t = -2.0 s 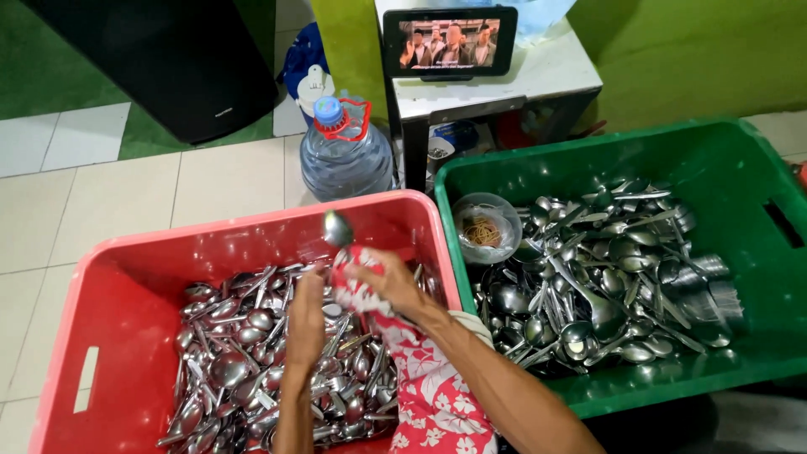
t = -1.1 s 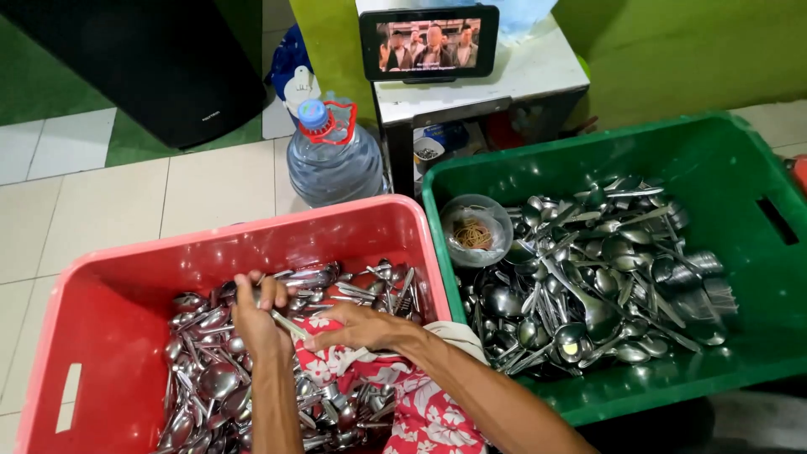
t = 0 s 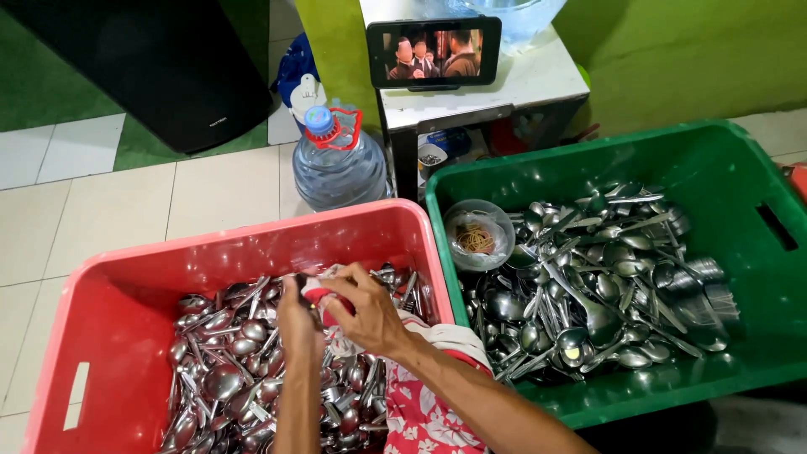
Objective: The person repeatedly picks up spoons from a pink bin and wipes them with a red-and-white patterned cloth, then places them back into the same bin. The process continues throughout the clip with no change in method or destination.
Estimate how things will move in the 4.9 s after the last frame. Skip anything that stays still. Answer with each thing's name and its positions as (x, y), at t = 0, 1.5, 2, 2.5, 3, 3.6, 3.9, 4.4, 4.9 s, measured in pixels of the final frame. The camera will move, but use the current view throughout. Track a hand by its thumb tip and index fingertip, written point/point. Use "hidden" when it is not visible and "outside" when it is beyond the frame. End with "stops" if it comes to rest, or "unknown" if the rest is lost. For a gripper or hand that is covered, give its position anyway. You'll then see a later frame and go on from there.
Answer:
red-and-white floral cloth: (414, 385) (412, 372) (416, 387) (426, 395) (425, 405) (425, 400) (419, 405) (414, 402) (413, 396)
steel spoon: (309, 296) (345, 323) (336, 312) (334, 306) (298, 314) (294, 318) (275, 346) (271, 335) (315, 301)
left hand: (292, 271)/(320, 276) (323, 282)/(337, 261) (315, 281)/(314, 254) (311, 286)/(312, 261) (273, 293)/(283, 279) (268, 293)/(272, 280) (225, 314)/(220, 301) (216, 293)/(242, 272) (297, 276)/(324, 255)
right hand: (327, 302)/(319, 289) (355, 268)/(348, 260) (333, 296)/(328, 282) (334, 291)/(323, 279) (315, 329)/(318, 327) (312, 342)/(328, 348) (320, 380)/(320, 356) (315, 340)/(326, 368) (325, 309)/(311, 300)

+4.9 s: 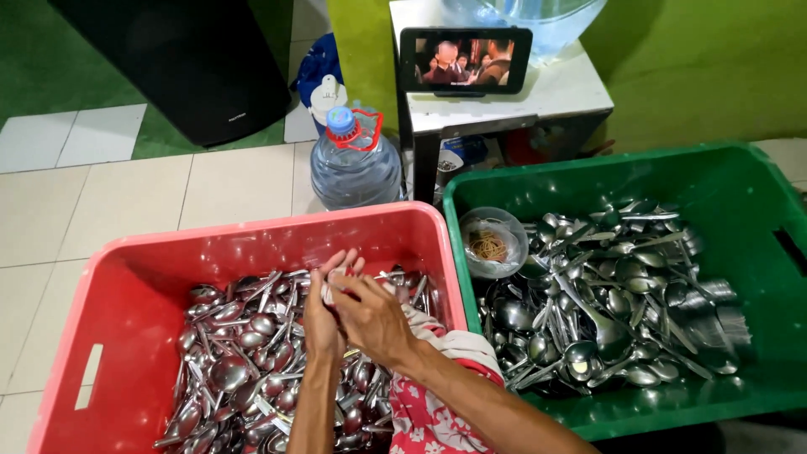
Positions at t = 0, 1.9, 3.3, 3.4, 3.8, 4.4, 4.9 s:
red-and-white floral cloth: (422, 397) (460, 345) (398, 385) (397, 387) (442, 372) (399, 392) (415, 377)
steel spoon: (330, 296) hidden (297, 316) (297, 319) (296, 312) (296, 302) (333, 270)
right hand: (340, 305)/(327, 296) (440, 255)/(429, 261) (328, 328)/(339, 345) (322, 336)/(337, 346) (342, 321)/(333, 316) (323, 335)/(334, 353) (365, 284)/(356, 262)

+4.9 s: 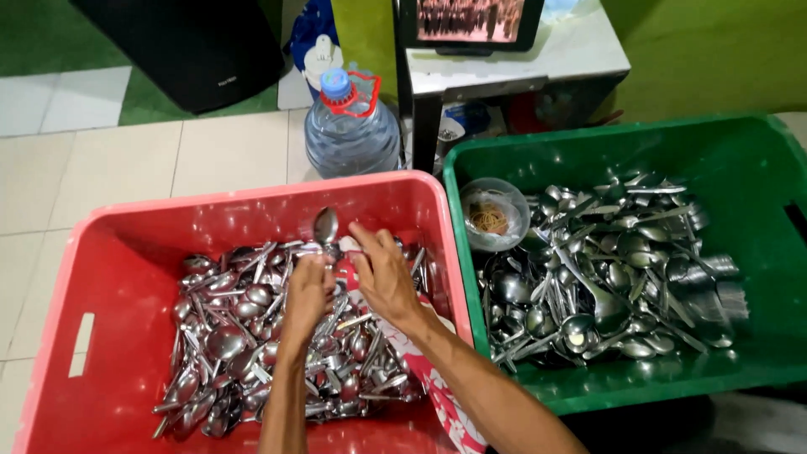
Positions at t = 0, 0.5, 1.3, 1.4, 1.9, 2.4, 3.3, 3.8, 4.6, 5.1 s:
red-and-white floral cloth: (410, 353) (433, 362) (408, 340) (408, 338) (401, 344) (405, 360) (420, 376) (393, 332) (409, 326) (540, 325)
steel spoon: (325, 246) (333, 275) (341, 275) (329, 269) (338, 278) (332, 318) (378, 252) (587, 289) stops
left hand: (316, 258)/(333, 263) (322, 297)/(346, 304) (333, 299)/(345, 309) (326, 294)/(341, 304) (338, 292)/(329, 268) (301, 264)/(326, 252) (304, 230)/(334, 230) (292, 254)/(297, 247) (322, 283)/(360, 288) unknown
right hand: (358, 260)/(350, 238) (353, 245)/(357, 246) (378, 235)/(376, 237) (379, 234)/(377, 235) (356, 247)/(348, 261) (329, 303)/(331, 309) (360, 280)/(368, 280) (351, 242)/(345, 234) (371, 282)/(364, 271) (562, 308)/(533, 285)

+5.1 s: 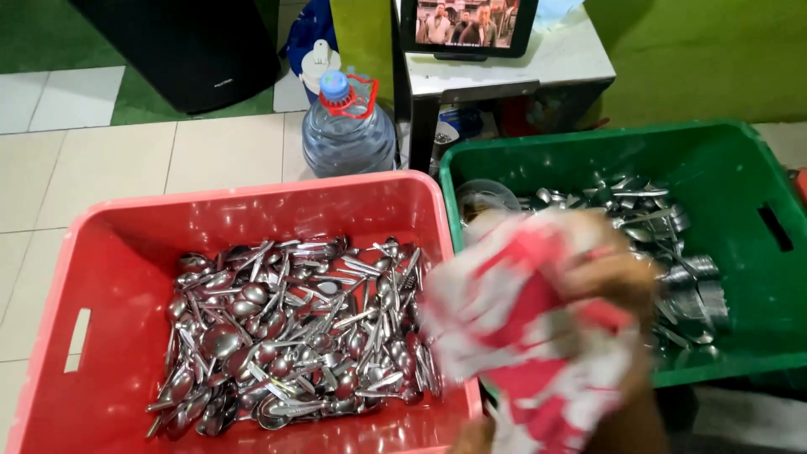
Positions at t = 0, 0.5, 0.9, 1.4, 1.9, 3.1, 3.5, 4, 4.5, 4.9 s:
red-and-white floral cloth: (530, 322) (436, 300) (411, 324) (417, 337) (430, 334) (414, 325) (414, 322) (413, 321) (416, 323) (410, 338)
steel spoon: hidden hidden hidden hidden hidden hidden hidden (373, 300) (342, 271) (311, 243)
right hand: (549, 306)/(523, 285) (408, 200)/(407, 176) (387, 253)/(383, 238) (382, 252)/(377, 253) (419, 243)/(414, 232) (379, 233)/(376, 226) (389, 231)/(390, 224) (388, 231)/(389, 224) (391, 236)/(393, 219) (356, 258)/(358, 232)

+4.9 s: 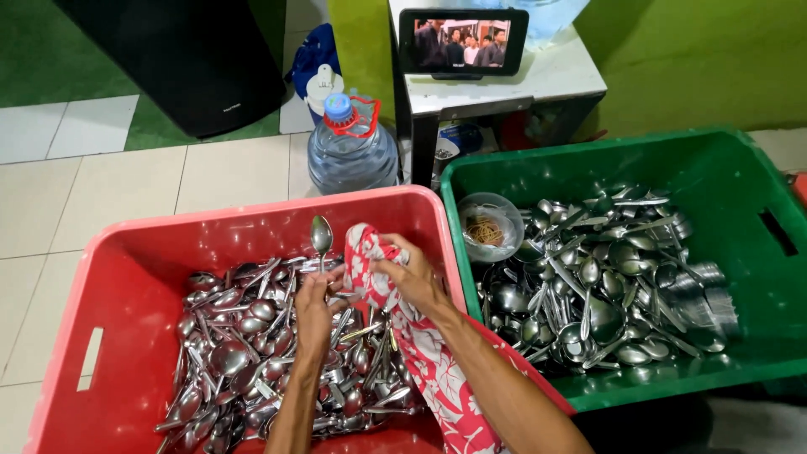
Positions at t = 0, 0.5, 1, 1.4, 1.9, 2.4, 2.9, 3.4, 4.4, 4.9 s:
red-and-white floral cloth: (422, 347) (431, 349) (442, 360) (444, 377) (441, 375) (442, 373) (444, 375) (442, 377) (434, 350) (434, 355)
steel spoon: (322, 252) (319, 255) (336, 264) (352, 280) (357, 278) (353, 279) (357, 276) (342, 277) (358, 261) (373, 259)
left hand: (320, 279)/(332, 281) (319, 285)/(330, 283) (330, 288)/(344, 282) (348, 296)/(361, 297) (350, 297)/(361, 298) (350, 296)/(361, 297) (349, 295)/(363, 297) (339, 291)/(352, 300) (346, 289)/(354, 295) (340, 293)/(355, 310)
right hand: (367, 267)/(368, 241) (372, 258)/(371, 228) (381, 246)/(381, 226) (360, 271)/(360, 260) (365, 265)/(369, 254) (360, 276)/(362, 262) (371, 263)/(371, 247) (363, 267)/(352, 248) (401, 231)/(399, 224) (402, 219)/(410, 219)

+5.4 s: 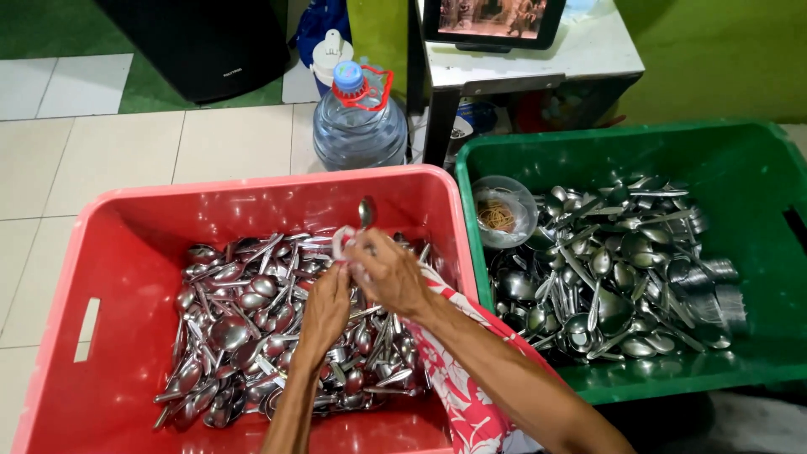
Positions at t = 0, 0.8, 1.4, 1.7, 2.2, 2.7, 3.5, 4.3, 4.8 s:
red-and-white floral cloth: (448, 366) (445, 356) (438, 349) (439, 354) (439, 354) (437, 347) (441, 359) (433, 341) (421, 332)
steel spoon: (359, 230) (357, 249) (333, 224) (337, 225) (354, 236) (324, 248) (314, 279) (399, 180) (385, 187)
left hand: (343, 273)/(353, 289) (344, 270)/(358, 283) (318, 265)/(339, 265) (319, 264)/(335, 264) (335, 269)/(344, 272) (304, 275)/(303, 285) (301, 253)/(304, 279) (403, 317)/(408, 301) (364, 269)/(364, 257)
right hand: (363, 257)/(355, 249) (378, 233)/(376, 221) (386, 227)/(383, 214) (376, 234)/(372, 221) (371, 238)/(368, 226) (385, 225)/(383, 216) (342, 313)/(329, 294) (389, 215)/(398, 213) (370, 225)/(378, 228)

